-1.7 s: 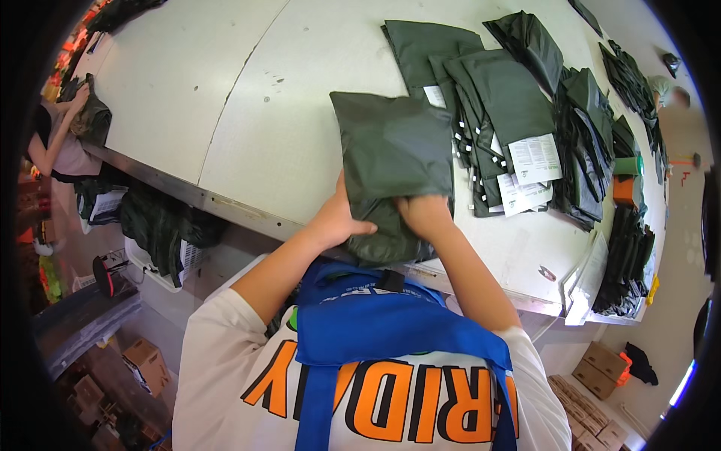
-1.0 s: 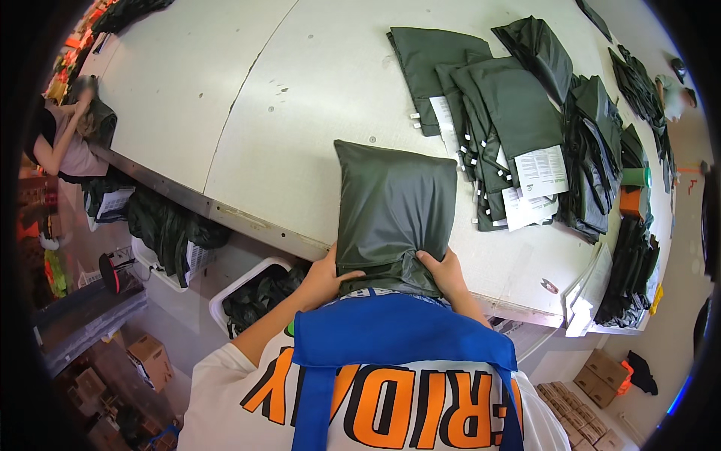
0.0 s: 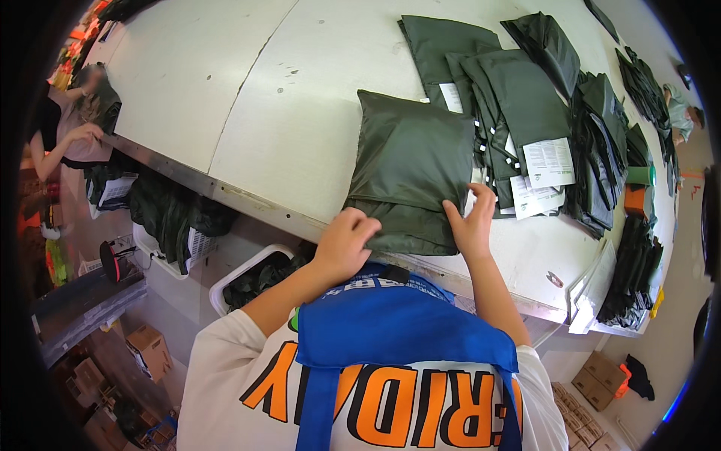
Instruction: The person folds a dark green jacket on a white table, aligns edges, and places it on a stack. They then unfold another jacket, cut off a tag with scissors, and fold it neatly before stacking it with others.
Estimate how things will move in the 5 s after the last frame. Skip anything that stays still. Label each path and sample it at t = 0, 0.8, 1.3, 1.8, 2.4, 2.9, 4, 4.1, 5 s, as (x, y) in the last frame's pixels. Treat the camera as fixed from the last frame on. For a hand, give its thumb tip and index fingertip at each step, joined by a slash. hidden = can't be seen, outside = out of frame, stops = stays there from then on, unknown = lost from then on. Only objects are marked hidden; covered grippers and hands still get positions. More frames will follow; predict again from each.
dark green pouch with folded jacket: (409, 173) (413, 195) (438, 174) (426, 193) (420, 193) (412, 223) (419, 234) (422, 235) (425, 240)
left hand: (373, 253)/(376, 229) (375, 256)/(368, 219) (369, 168)/(374, 141) (378, 213)/(369, 200) (364, 198)/(359, 186) (373, 168)/(375, 164) (405, 211)/(403, 181) (405, 212)/(400, 181) (413, 222)/(416, 218)
right hand: (455, 198)/(474, 185) (428, 254)/(458, 230) (445, 234)/(462, 229) (396, 237)/(400, 213) (478, 156)/(490, 146) (402, 173)/(411, 152) (419, 215)/(434, 161) (420, 215)/(434, 162) (409, 202)/(421, 188)

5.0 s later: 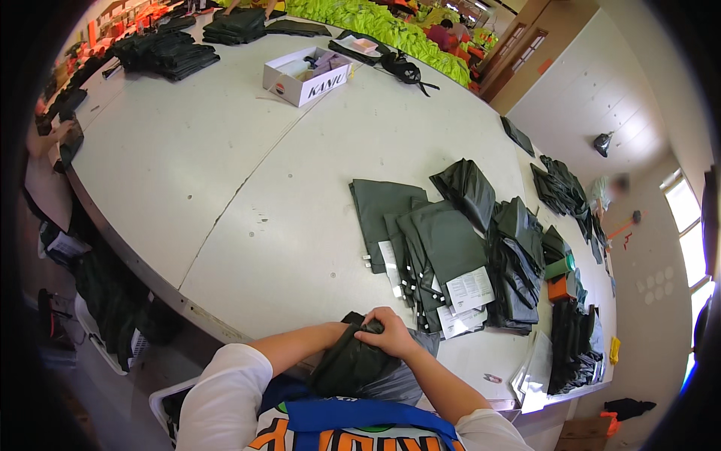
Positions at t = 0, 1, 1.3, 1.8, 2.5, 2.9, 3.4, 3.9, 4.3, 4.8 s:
dark green pouch with folded jacket: (372, 365) (368, 359) (369, 360) (372, 355) (366, 354) (380, 334) (378, 335) (376, 334) (367, 338) (369, 335)
left hand: (359, 353)/(360, 349) (338, 323)/(337, 317) (342, 320)/(342, 314) (345, 321)/(342, 319) (309, 345)/(309, 337) (331, 323)/(335, 319) (332, 350)/(327, 348) (334, 355)/(327, 350) (329, 322)/(325, 315) (347, 333)/(342, 329)
right hand: (358, 336)/(366, 325) (372, 325)/(370, 314) (360, 335)/(363, 320) (351, 329)/(360, 316) (362, 321)/(368, 307) (351, 364)/(346, 341) (352, 358)/(341, 340) (341, 354)/(339, 351) (349, 337)/(354, 309) (346, 338)/(351, 304)

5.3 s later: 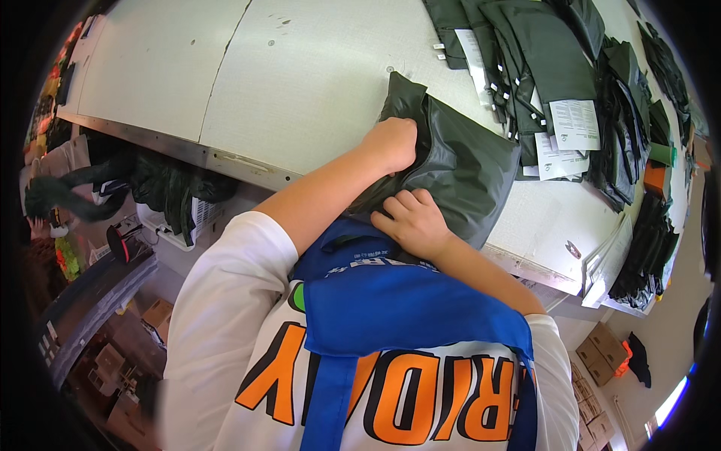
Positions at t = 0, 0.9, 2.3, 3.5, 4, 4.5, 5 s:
dark green pouch with folded jacket: (439, 163) (434, 158) (423, 170) (422, 179) (439, 202) (535, 341) hidden
left hand: (403, 146)/(403, 144) (384, 199)/(377, 196) (390, 146)/(367, 126) (382, 218)/(354, 158) (372, 193)/(376, 158) (478, 358)/(509, 324) (366, 269)/(363, 249)
right hand: (389, 226)/(381, 221) (402, 172)/(404, 167) (391, 198)/(397, 178) (407, 131)/(410, 126) (398, 179)/(438, 155) (528, 382)/(529, 375) (499, 303)/(497, 302)

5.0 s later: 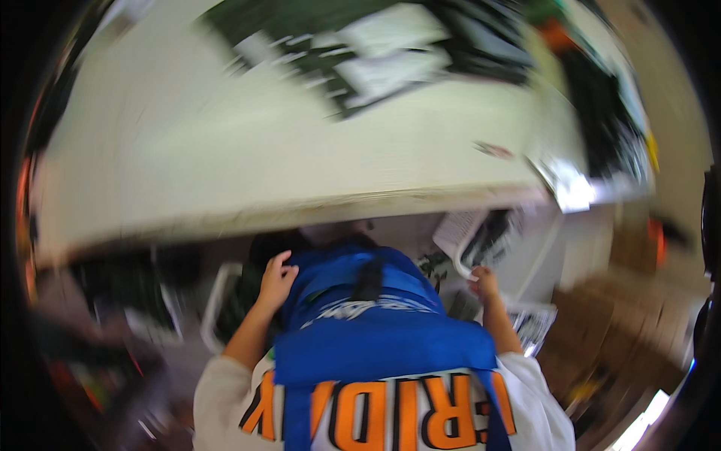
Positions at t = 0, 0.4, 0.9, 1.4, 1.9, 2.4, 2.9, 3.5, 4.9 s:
dark green hooded rain jacket: hidden (279, 313) (271, 322) (253, 409) (199, 389) (103, 115) hidden outside (254, 24)
left hand: (296, 269)/(288, 252) (313, 304)/(295, 309) (281, 340)/(279, 339) outside (185, 434)/(182, 432) unknown
right hand: (478, 266)/(475, 266) (399, 240)/(397, 230) (347, 252)/(345, 244) (206, 345)/(189, 313) (140, 391)/(144, 406) unknown

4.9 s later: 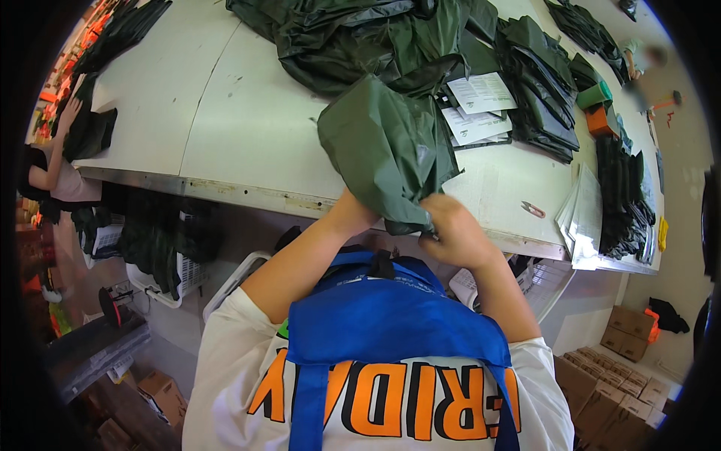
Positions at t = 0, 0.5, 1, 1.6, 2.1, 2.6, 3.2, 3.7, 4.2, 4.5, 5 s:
dark green hooded rain jacket: (377, 62) (387, 80) (392, 89) (395, 96) (398, 93) (398, 90) (406, 96) (396, 107) (397, 111) (405, 111) (387, 112)
left hand: (392, 183)/(396, 165) (350, 211)/(332, 188) (356, 203)/(361, 191) (347, 223)/(354, 213) (364, 186)/(362, 177) (409, 194)/(420, 194) (446, 254)/(453, 249) (397, 244)/(406, 211) (357, 215)/(355, 213) (358, 207)/(352, 207) (319, 211)/(301, 196)
right hand: (430, 229)/(423, 206) (491, 196)/(495, 184) (523, 184)/(513, 179) (459, 235)/(463, 220) (424, 234)/(446, 215) (446, 235)/(441, 218) (509, 219)/(500, 201) (492, 183)/(501, 190) (486, 206)/(495, 205) (434, 254)/(435, 240) (408, 252)/(413, 223)

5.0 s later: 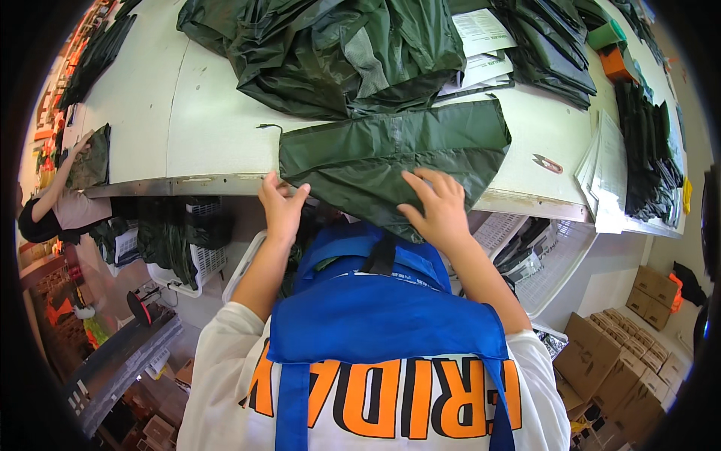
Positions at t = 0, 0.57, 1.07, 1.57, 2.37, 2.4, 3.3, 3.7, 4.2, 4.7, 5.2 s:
dark green hooded rain jacket: (355, 68) (356, 62) (359, 63) (356, 66) (352, 64) (349, 65) (339, 66) (337, 62) (334, 60) stops
left hand: (304, 185)/(284, 172) (424, 178)/(422, 146) (382, 166)/(389, 134) (392, 190)/(403, 156) (387, 195)/(386, 183) (386, 191)/(384, 181) (368, 166)/(367, 154) (349, 131)/(338, 106) (365, 159)/(368, 140) (364, 152)/(366, 141) (346, 127)/(346, 122)
right hand: (401, 220)/(404, 188) (432, 200)/(439, 186) (424, 193)/(405, 169) (449, 207)/(430, 182) (406, 168)/(414, 156) (405, 174)/(410, 159) (386, 153)/(386, 142) (378, 145)/(388, 131) (385, 131)/(391, 119) (412, 101)/(417, 99) (394, 131)/(395, 118)

